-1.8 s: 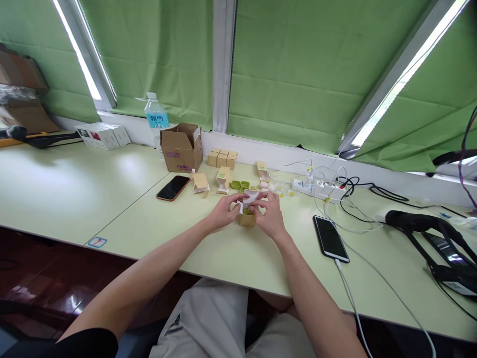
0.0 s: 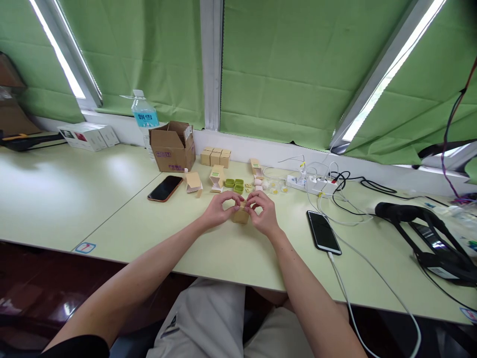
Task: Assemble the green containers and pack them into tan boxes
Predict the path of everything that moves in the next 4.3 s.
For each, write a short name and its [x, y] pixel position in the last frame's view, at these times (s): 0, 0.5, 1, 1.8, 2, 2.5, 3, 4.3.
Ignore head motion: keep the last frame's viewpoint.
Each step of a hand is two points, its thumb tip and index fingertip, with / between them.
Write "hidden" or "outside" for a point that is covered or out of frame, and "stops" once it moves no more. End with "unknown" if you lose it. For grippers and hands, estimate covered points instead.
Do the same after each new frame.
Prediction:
small tan cardboard box: [240, 214] [241, 212] [243, 211] [237, 156] stops
small tan box with green label: [256, 168] [256, 168] [256, 168] [256, 168] [256, 168] [256, 168] [256, 168] [251, 184]
left hand: [241, 206]/[238, 208] [241, 204]/[240, 213] [240, 215]/[243, 197] [244, 164]/[240, 157] [248, 168]/[242, 158] [249, 170]/[244, 166] [252, 169]/[246, 162] [241, 197]/[249, 184]
right hand: [246, 207]/[247, 209] [248, 202]/[248, 215] [255, 200]/[255, 208] [251, 202]/[250, 209] [250, 203]/[249, 209] [249, 203]/[248, 210] [251, 202]/[249, 210] [249, 191]/[259, 186]

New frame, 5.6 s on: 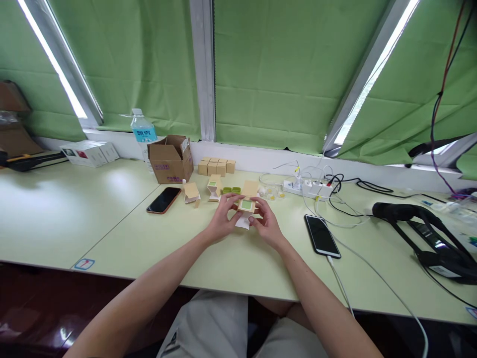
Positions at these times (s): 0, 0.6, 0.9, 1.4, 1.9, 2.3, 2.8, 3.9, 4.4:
small tan box with green label: [247, 206] [249, 205] [248, 205] [245, 205] [247, 206] [247, 206] [242, 202] [240, 224] [240, 224]
green plastic container base: hidden hidden hidden hidden hidden hidden hidden [236, 193] [227, 187]
left hand: [240, 211]/[245, 197] [247, 228]/[247, 194] [245, 216]/[245, 194] [244, 213]/[241, 197] [246, 213]/[242, 199] [245, 211]/[242, 200] [242, 210]/[238, 192] [246, 197]/[237, 192] [228, 192]/[228, 182]
right hand: [247, 217]/[250, 200] [250, 212]/[253, 199] [250, 213]/[252, 198] [246, 218]/[249, 200] [248, 216]/[251, 201] [248, 215]/[250, 201] [246, 219]/[244, 210] [254, 208]/[250, 207] [247, 199]/[244, 201]

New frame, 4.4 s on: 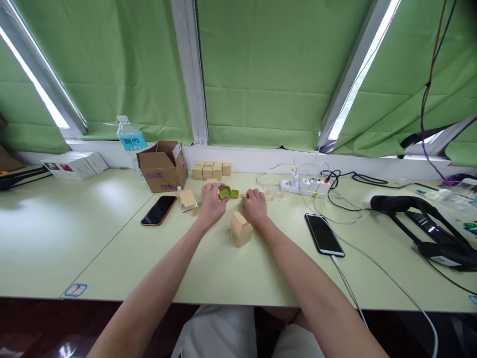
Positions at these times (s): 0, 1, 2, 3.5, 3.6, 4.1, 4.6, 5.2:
green plastic container base: [224, 192] [240, 196] [248, 207] [246, 203] [247, 203] [253, 200] [251, 204] [249, 204]
small yellow plastic stem: [251, 203] [258, 200] [253, 202] [246, 203] [247, 203] [242, 199] stops
left hand: [227, 197]/[226, 187] [239, 204]/[241, 189] [248, 210]/[255, 198] [249, 208]/[250, 195] [249, 208]/[250, 195] [249, 209]/[243, 192] [245, 201]/[246, 203] [244, 199]/[241, 204]
right hand: [247, 202]/[243, 204] [258, 201]/[257, 199] [258, 203]/[250, 205] [252, 211]/[246, 204] [252, 213]/[249, 202] [255, 209]/[259, 196] [252, 212]/[254, 197] [254, 212]/[252, 197]

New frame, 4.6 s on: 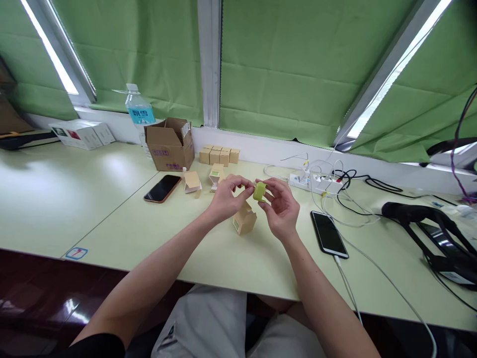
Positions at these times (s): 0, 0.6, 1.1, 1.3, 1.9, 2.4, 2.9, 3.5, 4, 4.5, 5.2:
green plastic container base: [259, 191] [257, 191] [254, 191] [255, 191] [255, 191] [255, 189] [256, 190] [247, 172] [237, 172] [241, 177] [253, 186]
pale pink rounded insert: hidden hidden hidden hidden hidden hidden hidden [259, 188] [259, 188] [267, 177] [264, 188]
left hand: [253, 188]/[254, 191] [252, 186]/[248, 191] [253, 203]/[258, 181] [253, 204]/[258, 182] [254, 203]/[258, 182] [255, 202]/[257, 181] [257, 201]/[260, 180] [247, 182]/[246, 165] [241, 182]/[236, 165] [245, 186]/[243, 168] [250, 193]/[259, 178]
right hand: [260, 199]/[264, 184] [261, 200]/[262, 184] [261, 201]/[255, 193] [260, 202]/[253, 191] [259, 201]/[250, 190] [260, 200]/[249, 193] [262, 199]/[254, 187] [262, 190]/[256, 175] [263, 193]/[261, 184] [262, 178]/[267, 174] [262, 188]/[258, 184]

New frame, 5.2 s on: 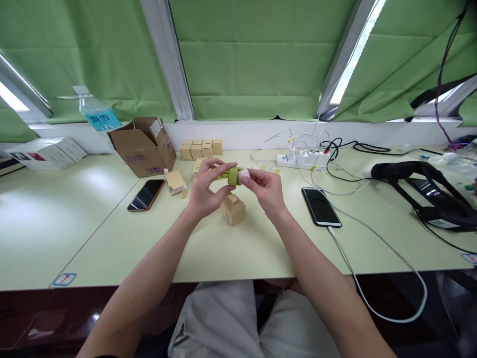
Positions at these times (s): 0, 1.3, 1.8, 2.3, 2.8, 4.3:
pale pink rounded insert: [243, 176] [233, 180] [233, 182] [232, 183] hidden hidden
right hand: [239, 177]/[238, 172] [236, 187]/[225, 177] [232, 191]/[225, 176] [236, 191]/[224, 180] [236, 191]/[229, 175] [232, 190]/[227, 174]

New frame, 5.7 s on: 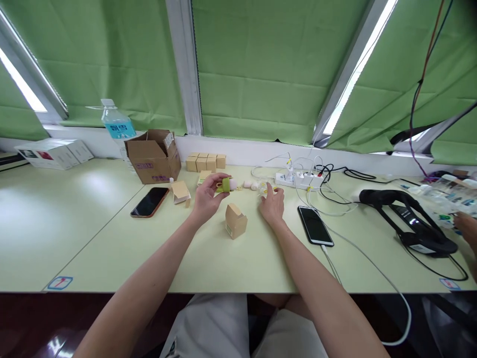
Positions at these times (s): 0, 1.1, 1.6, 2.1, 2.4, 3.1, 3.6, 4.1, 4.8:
small tan box with green label: [236, 222] [236, 222] [236, 222] [236, 222] [236, 222] [237, 220] [231, 211] [234, 219] [235, 217]
green plastic container base: [226, 185] [235, 187] [240, 192] [243, 193] [246, 194] [257, 186] [253, 190] [238, 201] [236, 212]
pale pink rounded insert: [233, 185] [243, 189] [248, 195] hidden hidden hidden hidden hidden hidden
clear plastic cover with yellow tab: [265, 191] [250, 194] [251, 195] [250, 196] [251, 197] [256, 193] [246, 191] [237, 208] hidden
left hand: [231, 193]/[226, 178] [232, 194]/[239, 179] [237, 199]/[242, 180] [240, 200]/[245, 184] [240, 197]/[246, 189] [233, 220]/[238, 194] [228, 208]/[231, 200] [228, 209]/[238, 201] [226, 211]/[237, 193]
right hand: [265, 198]/[269, 186] [249, 196]/[246, 185] [250, 195]/[246, 185] [249, 196]/[245, 186] [249, 196]/[246, 186] [255, 191]/[256, 183] [248, 199]/[255, 186] [237, 211]/[235, 195] [242, 217]/[236, 210]

